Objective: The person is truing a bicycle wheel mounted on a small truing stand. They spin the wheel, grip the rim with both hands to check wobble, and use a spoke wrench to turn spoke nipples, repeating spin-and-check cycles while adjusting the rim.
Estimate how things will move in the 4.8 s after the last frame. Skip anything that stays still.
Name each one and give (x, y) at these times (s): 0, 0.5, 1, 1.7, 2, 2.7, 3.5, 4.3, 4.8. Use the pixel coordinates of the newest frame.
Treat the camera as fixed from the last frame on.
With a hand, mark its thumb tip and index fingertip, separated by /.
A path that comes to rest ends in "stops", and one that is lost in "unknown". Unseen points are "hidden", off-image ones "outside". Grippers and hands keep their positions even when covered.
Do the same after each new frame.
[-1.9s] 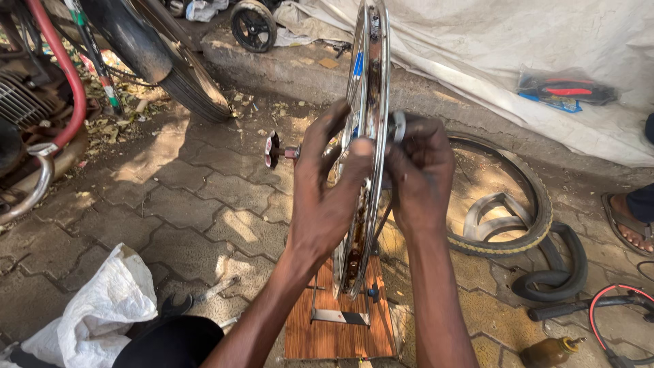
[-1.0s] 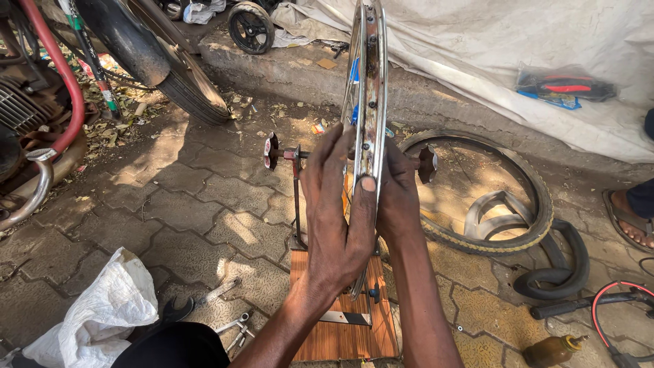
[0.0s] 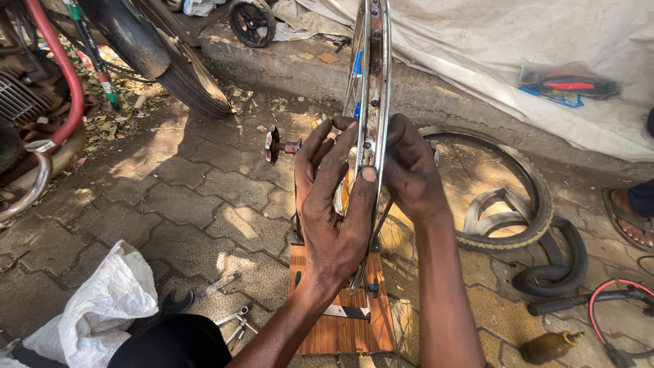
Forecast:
left hand: (368, 174)/(352, 133) (365, 173)/(351, 130) (365, 170)/(350, 126) (390, 200)/(349, 133) (394, 197)/(351, 136) (397, 202)/(361, 140) (405, 191)/(355, 122) (399, 188)/(366, 129) (400, 188)/(366, 127)
right hand: (372, 159)/(379, 145) (367, 158)/(356, 129) (361, 165)/(351, 123) (374, 155)/(377, 123) (382, 149)/(378, 120) (390, 124)/(375, 115) (395, 171)/(386, 143) (382, 147)/(381, 140) (378, 158)/(391, 158)

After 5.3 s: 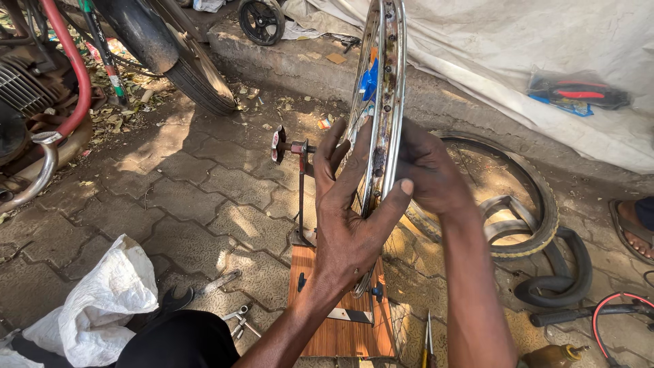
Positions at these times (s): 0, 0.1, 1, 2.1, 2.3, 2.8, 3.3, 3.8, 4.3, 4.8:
left hand: (406, 191)/(374, 128) (404, 189)/(371, 127) (408, 210)/(377, 163) (420, 201)/(368, 140) (415, 202)/(369, 128) (413, 201)/(369, 130) (415, 202)/(373, 132) (420, 193)/(362, 118) (414, 201)/(371, 130) (413, 203)/(372, 134)
right hand: (381, 160)/(373, 128) (383, 152)/(383, 135) (390, 147)/(377, 123) (424, 144)/(433, 122) (380, 162)/(385, 132) (370, 153)/(369, 116) (378, 156)/(396, 154) (390, 153)/(405, 137) (398, 153)/(394, 127) (391, 158)/(383, 138)

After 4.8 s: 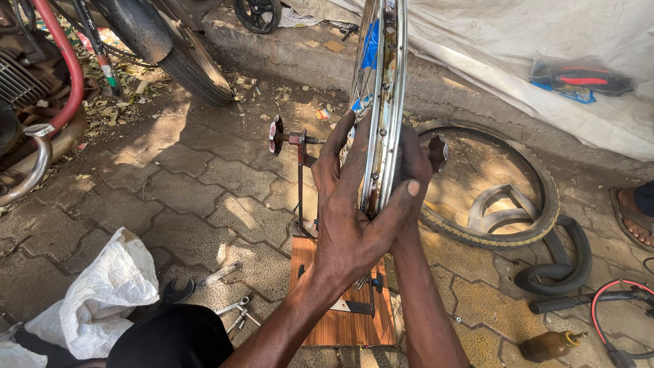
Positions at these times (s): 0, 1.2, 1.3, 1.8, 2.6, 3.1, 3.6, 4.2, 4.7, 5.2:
chrome spoked bicycle wheel: (383, 130) (382, 128) (382, 128) (383, 149) (354, 207) (364, 231) (368, 233) (371, 235) (365, 221) (361, 233)
round metal spoke wrench: hidden hidden hidden hidden (465, 214) (428, 247) (425, 250) (422, 252) (418, 251) (415, 251)
left hand: (414, 192)/(372, 122) (408, 186)/(369, 119) (408, 187)/(371, 121) (409, 183)/(371, 127) (280, 209)/(304, 230) (312, 233)/(326, 217) (331, 233)/(332, 230) (341, 230)/(335, 241) (349, 233)/(339, 246) (326, 228)/(321, 236)
right hand: (391, 147)/(383, 127) (379, 139)/(373, 109) (377, 154)/(371, 114) (398, 128)/(389, 117) (461, 217)/(466, 220) (427, 243)/(429, 251) (423, 248)/(427, 255) (418, 251)/(421, 257) (415, 250)/(417, 257) (413, 251)/(419, 256)

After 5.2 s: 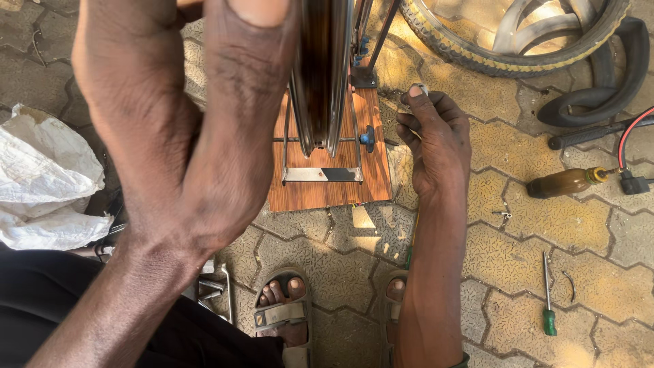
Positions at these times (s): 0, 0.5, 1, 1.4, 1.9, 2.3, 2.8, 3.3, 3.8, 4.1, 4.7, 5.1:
chrome spoked bicycle wheel: (321, 63) (317, 37) (315, 45) (308, 52) (306, 42) outside outside outside outside outside outside outside
round metal spoke wrench: (419, 91) (418, 91) (415, 93) (414, 94) (407, 78) (378, 41) hidden hidden hidden hidden hidden hidden
left hand: (245, 59)/(250, 80) (311, 71)/(291, 89) (303, 78)/(314, 95) (305, 109)/(312, 125) (307, 102)/(308, 127) (302, 61)/(293, 52) outside outside outside outside outside outside
right hand: (416, 92)/(423, 98) (415, 92)/(423, 97) (410, 92)/(415, 98) (408, 92)/(412, 100) (404, 91)/(399, 85) (364, 71)/(403, 15) outside outside outside outside outside outside

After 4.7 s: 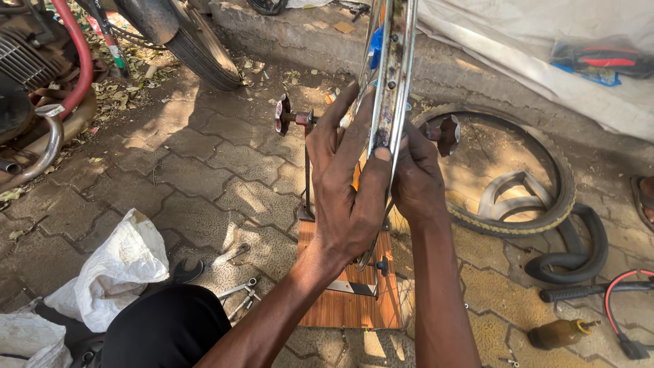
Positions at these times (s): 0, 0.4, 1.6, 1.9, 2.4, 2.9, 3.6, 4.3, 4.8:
round metal spoke wrench: hidden hidden (411, 95) hidden hidden hidden (403, 123) hidden hidden
left hand: (380, 158)/(371, 102) (381, 156)/(374, 108) (372, 121)/(353, 67) (386, 135)/(373, 86) (384, 137)/(374, 94) (384, 140)/(373, 97) (380, 138)/(362, 82) (383, 142)/(372, 97) (383, 139)/(375, 97)
right hand: (393, 133)/(379, 113) (376, 137)/(381, 103) (399, 104)/(419, 96) (385, 118)/(388, 94) (377, 96)/(389, 69) (388, 96)/(404, 101) (395, 131)/(415, 102) (377, 120)/(380, 85) (380, 108)/(393, 121)

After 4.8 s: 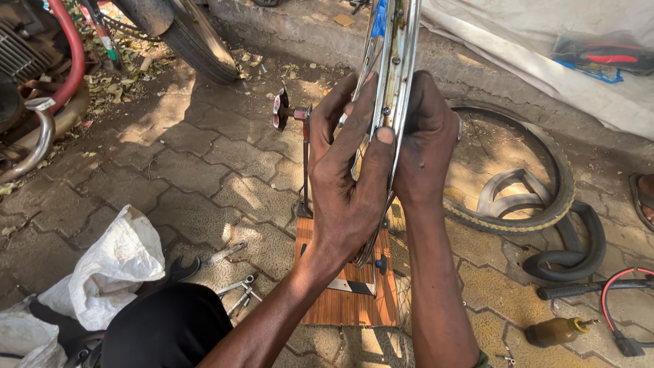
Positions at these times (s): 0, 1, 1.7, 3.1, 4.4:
left hand: (384, 138)/(377, 94) (390, 130)/(377, 85) (395, 127)/(383, 87) (385, 130)/(377, 88) (421, 164)/(378, 95)
right hand: (381, 105)/(394, 118) (395, 98)/(397, 63) (394, 107)/(413, 110) (381, 123)/(390, 104) (395, 124)/(385, 107)

